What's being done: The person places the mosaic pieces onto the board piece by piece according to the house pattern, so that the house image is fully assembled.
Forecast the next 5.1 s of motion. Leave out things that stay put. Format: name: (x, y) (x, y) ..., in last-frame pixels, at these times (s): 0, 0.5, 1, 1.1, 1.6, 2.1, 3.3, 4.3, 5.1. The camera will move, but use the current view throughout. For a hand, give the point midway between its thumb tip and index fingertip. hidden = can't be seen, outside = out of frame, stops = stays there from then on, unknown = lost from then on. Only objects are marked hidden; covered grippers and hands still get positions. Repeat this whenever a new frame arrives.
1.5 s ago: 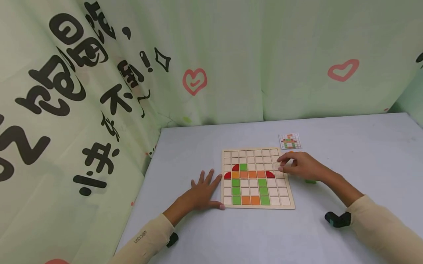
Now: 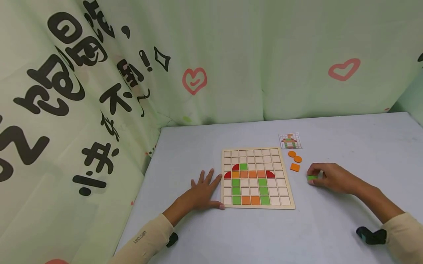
green square tile: (312, 178) (310, 177) (303, 175) (302, 175) (295, 176) (287, 176) (262, 169) (251, 167) (251, 167)
right hand: (310, 179) (308, 177) (303, 176) (302, 177) (297, 177) (290, 176) (266, 169) (256, 166) (257, 166)

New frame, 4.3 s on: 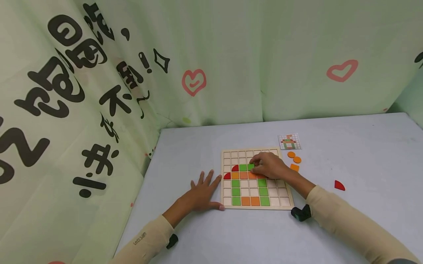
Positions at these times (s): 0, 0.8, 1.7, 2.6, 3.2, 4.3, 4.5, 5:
red quarter-circle tile: (339, 186) (339, 186) (339, 186) (338, 184) (337, 183) (305, 176) (296, 174) (279, 174)
right hand: (255, 166) (256, 166) (280, 168) (339, 181) (337, 184) (306, 176) (298, 175) (282, 174)

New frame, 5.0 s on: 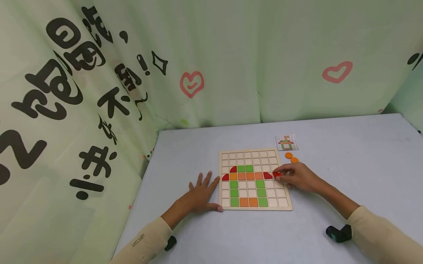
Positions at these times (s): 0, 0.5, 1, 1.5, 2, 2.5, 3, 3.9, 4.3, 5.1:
red quarter-circle tile: (277, 175) (264, 168) (258, 167) stops
right hand: (280, 175) (267, 169) (260, 167) (261, 167) (263, 163) (287, 160) (296, 166) (295, 169) (294, 170) (292, 169)

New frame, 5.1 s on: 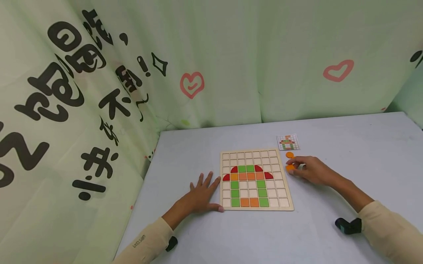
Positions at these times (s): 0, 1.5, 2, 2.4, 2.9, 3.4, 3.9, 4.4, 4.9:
orange square tile: (290, 168) (257, 161) (252, 161) stops
right hand: (293, 168) (262, 161) (256, 159) (254, 161) (255, 159) (276, 153) (298, 155) (297, 158) (295, 159)

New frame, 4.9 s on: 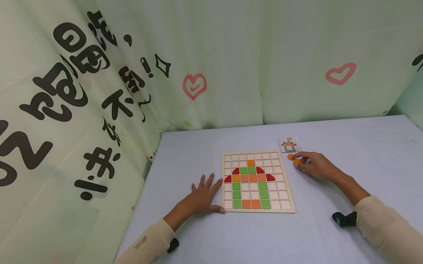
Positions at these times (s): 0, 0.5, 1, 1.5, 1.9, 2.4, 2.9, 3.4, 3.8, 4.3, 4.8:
orange round tile: (297, 162) (292, 160) (278, 159) (268, 158) (265, 157) (260, 155) (254, 156) (250, 157) stops
right hand: (297, 162) (293, 161) (280, 159) (272, 157) (268, 157) (264, 155) (257, 155) (253, 155) (254, 155) (265, 153) (288, 152)

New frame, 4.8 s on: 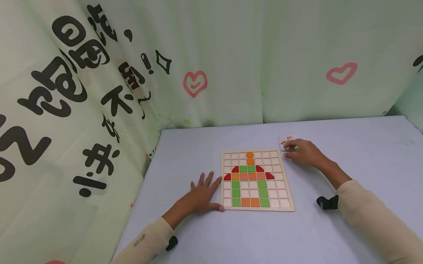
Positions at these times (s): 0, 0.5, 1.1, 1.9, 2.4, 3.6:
orange round tile: (291, 155) (291, 155) (289, 154) (280, 155) (273, 155) (258, 154)
right hand: (288, 151) (293, 154) (290, 155) (284, 155) (277, 155) (262, 154)

